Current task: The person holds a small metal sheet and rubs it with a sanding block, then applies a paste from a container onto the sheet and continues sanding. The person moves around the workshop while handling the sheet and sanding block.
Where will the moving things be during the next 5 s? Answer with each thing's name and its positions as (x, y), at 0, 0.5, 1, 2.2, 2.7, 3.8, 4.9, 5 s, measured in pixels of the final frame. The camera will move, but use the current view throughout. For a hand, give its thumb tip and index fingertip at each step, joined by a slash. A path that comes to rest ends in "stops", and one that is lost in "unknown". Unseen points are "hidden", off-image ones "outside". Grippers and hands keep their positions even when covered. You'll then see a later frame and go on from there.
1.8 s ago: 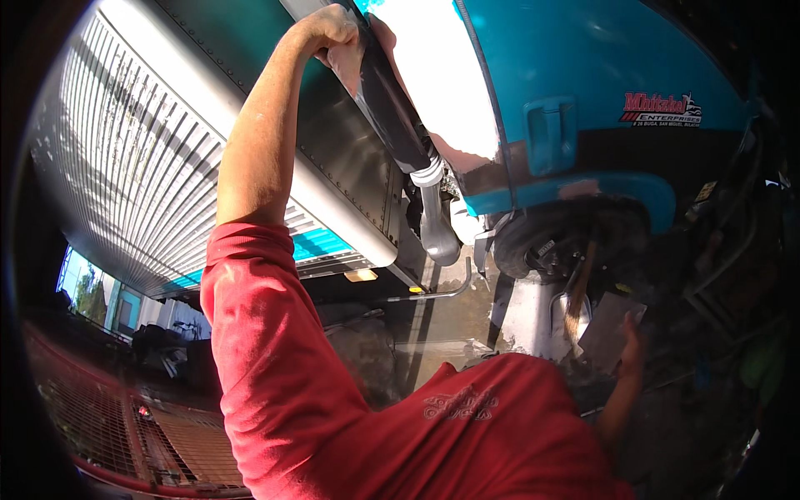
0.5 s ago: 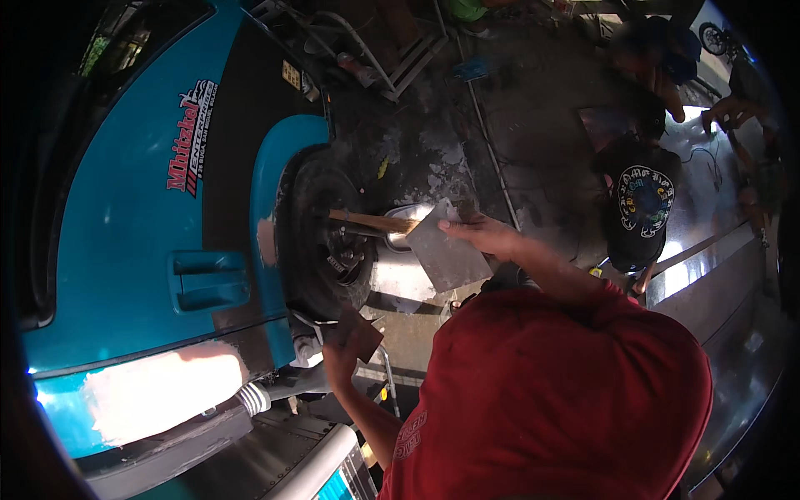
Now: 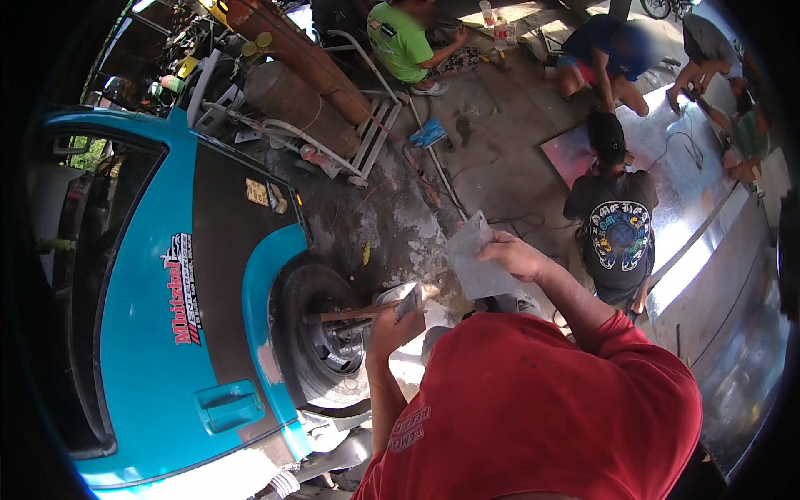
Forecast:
square metal putty spreader: (406, 301) (421, 217) (359, 84) (322, 16) (361, 32) (368, 28) (373, 35) (360, 33)
square metal putty spreader: (479, 257) (480, 163) (365, 65) (347, 24) (357, 15) (378, 35) (377, 29) (365, 26)
left hand: (415, 314)/(413, 314) (417, 220)/(416, 220) (353, 87)/(360, 86) (323, 8)/(318, 16) (368, 31)/(359, 29) (374, 23)/(371, 27) (381, 32)/(373, 32) (373, 32)/(365, 32)
right hand: (482, 260)/(462, 235) (490, 132)/(465, 136) (367, 44)/(357, 58) (347, 26)/(337, 24) outside/(346, 19) (379, 14)/(367, 29) (375, 8)/(358, 28) (366, 13)/(359, 29)

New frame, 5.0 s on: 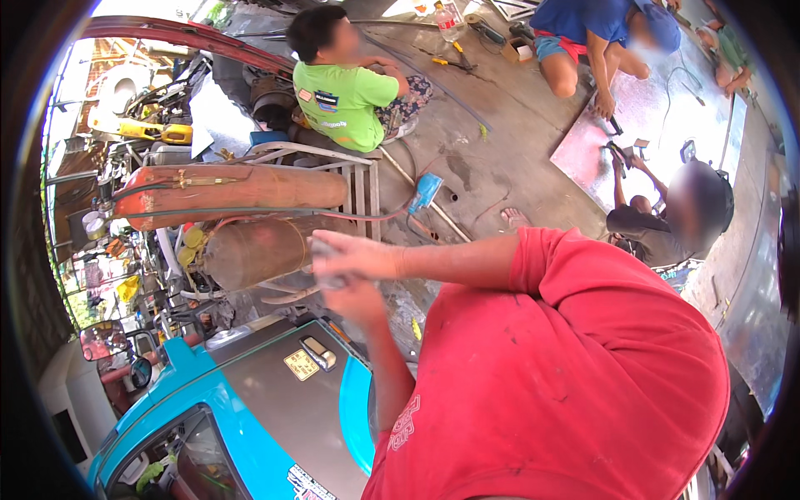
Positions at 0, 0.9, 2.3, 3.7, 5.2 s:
square metal putty spreader: (328, 267) (269, 284) (318, 247) (300, 254) (423, 299)
square metal putty spreader: (325, 249) (331, 290) (368, 209) (354, 284) (424, 244)
left hand: (346, 259)/(330, 251) (254, 274)/(274, 240) (345, 259)/(330, 245) (347, 279)/(339, 247) (423, 292)/(417, 274)
right hand: (316, 248)/(313, 234) (324, 284)/(318, 283) (371, 225)/(370, 222) (376, 295)/(363, 283) (427, 240)/(424, 238)

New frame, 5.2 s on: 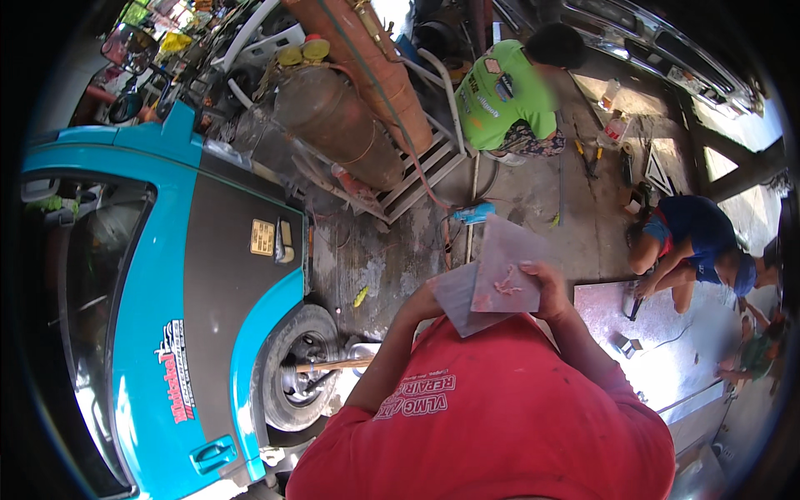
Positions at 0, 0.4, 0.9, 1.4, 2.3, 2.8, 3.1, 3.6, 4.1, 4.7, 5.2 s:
square metal putty spreader: (459, 300) (438, 287) (407, 291) (420, 291) (420, 287) (429, 286) (430, 281) (431, 280) (424, 268) (419, 201) (486, 123)
square metal putty spreader: (509, 266) (496, 273) (469, 290) (485, 292) (491, 291) (503, 290) (502, 290) (497, 286) (499, 283) (482, 242) (513, 159)
left hand: (465, 295)/(473, 278) (467, 296)/(475, 267) (449, 308)/(459, 285) (452, 307)/(463, 282) (459, 305)/(467, 279) (468, 295)/(473, 275) (465, 288)/(468, 270) (460, 273)/(472, 260) (455, 257)/(468, 244) (452, 214)/(474, 193) (535, 285)/(541, 233)
right hand: (519, 268)/(509, 261) (509, 276)/(491, 270) (484, 309)/(480, 300) (499, 318)/(495, 313) (507, 314)/(516, 314) (514, 310)/(517, 314) (512, 309)/(515, 311) (512, 302)/(510, 303) (514, 298)/(511, 301) (495, 259)/(469, 255) (520, 168)/(500, 152)

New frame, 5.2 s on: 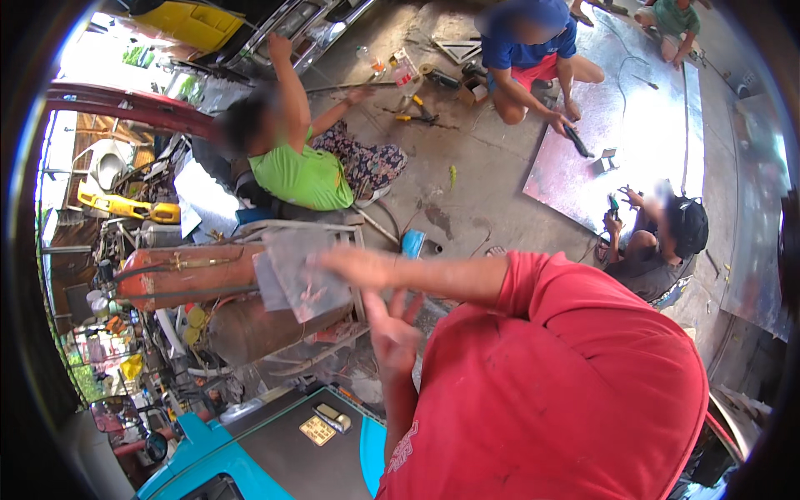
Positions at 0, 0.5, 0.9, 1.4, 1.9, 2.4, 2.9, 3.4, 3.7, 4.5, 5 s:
square metal putty spreader: (269, 282) (326, 357) (319, 335) (308, 323) (364, 303) (305, 321) (349, 315) (273, 332) (302, 308) (348, 328) (282, 356)
square metal putty spreader: (308, 270) (361, 334) (361, 329) (384, 289) (325, 199) (318, 295) (338, 271) (343, 325) (345, 320) (361, 289) (292, 333)
left hand: (397, 325)/(374, 282) (351, 358)/(349, 326) (309, 373)/(328, 324) (293, 344)/(297, 316) (373, 303)/(362, 292) (321, 299)/(288, 281) (363, 300)/(351, 295) (276, 333)/(265, 319) (285, 326)/(297, 299) (347, 326)/(336, 317) (298, 334)/(275, 334)
right hand: (313, 274)/(301, 274) (361, 311)/(354, 326) (367, 322)/(371, 337) (383, 285)/(371, 281) (331, 230)/(314, 175) (313, 323)/(294, 259) (318, 275)/(303, 236) (325, 318)/(297, 281) (328, 334)/(315, 276) (320, 271)/(320, 263) (293, 358)/(271, 303)

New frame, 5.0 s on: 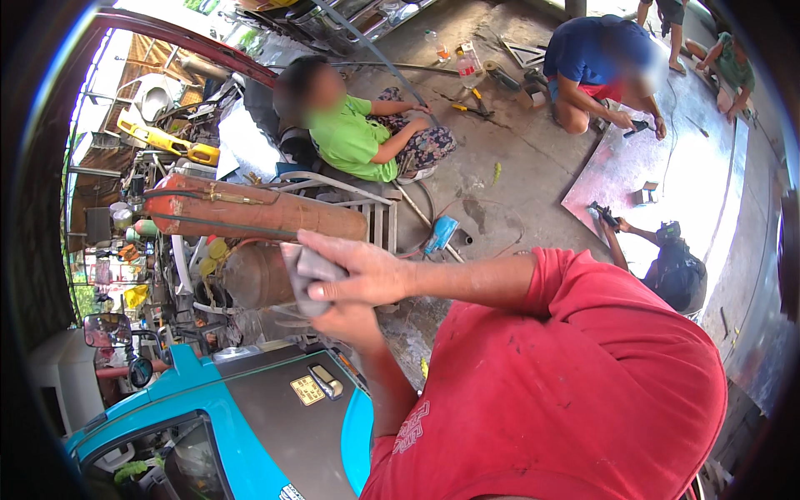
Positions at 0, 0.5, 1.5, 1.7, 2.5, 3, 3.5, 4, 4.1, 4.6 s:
square metal putty spreader: (304, 287) (333, 289) (388, 294) (381, 297) (412, 293) (458, 219) (458, 191) (438, 171) (464, 176) (403, 165)
square metal putty spreader: (321, 266) (382, 255) (351, 192) (407, 238) (420, 252) (482, 177) (447, 122) (458, 128) (462, 114) (430, 173)
left hand: (327, 269)/(303, 265) (329, 289)/(326, 278) (387, 298)/(385, 290) (381, 296)/(377, 289) (423, 296)/(425, 292) (462, 223)/(457, 220) (471, 191)/(458, 182) (459, 155)/(441, 145) (477, 174)/(462, 165) (427, 167)/(420, 164)
right hand: (316, 289)/(307, 233) (366, 238)/(364, 209) (312, 158)/(303, 158) (380, 206)/(370, 243) (420, 260)/(414, 227) (480, 149)/(454, 147) (459, 99)/(428, 99) (452, 115)/(439, 94) (466, 94)/(437, 86) (440, 177)/(428, 145)

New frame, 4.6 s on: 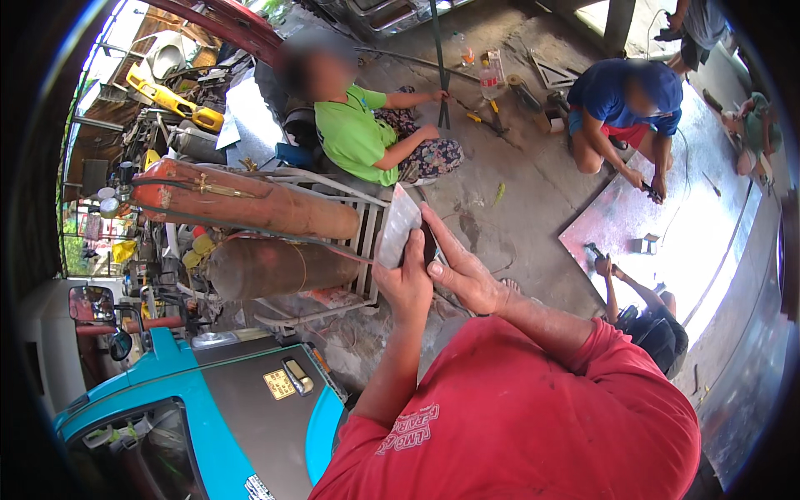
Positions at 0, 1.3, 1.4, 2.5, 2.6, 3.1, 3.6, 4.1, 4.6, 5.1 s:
square metal putty spreader: (398, 227) (431, 235) (427, 233) (393, 206) (373, 214) (362, 212) (409, 274) (465, 305) (366, 233) (361, 200)
square metal putty spreader: (426, 242) (453, 219) (448, 217) (431, 282) (440, 269) (429, 274) (466, 260) (457, 244) (481, 246) (485, 237)
left hand: (424, 235)/(417, 228) (451, 236)/(439, 225) (445, 232)/(432, 221) (388, 201)/(382, 196) (376, 213)/(366, 199) (364, 208)/(384, 195) (398, 245)/(412, 249) (450, 258)/(441, 243) (333, 245)/(338, 218) (329, 226)/(348, 186)
right hand: (435, 257)/(430, 203) (451, 217)/(441, 197) (449, 224)/(440, 199) (428, 266)/(429, 281) (445, 251)/(450, 273) (430, 254)/(417, 253) (473, 245)/(462, 245) (466, 229)/(454, 229) (490, 233)/(476, 235) (490, 233)/(476, 224)

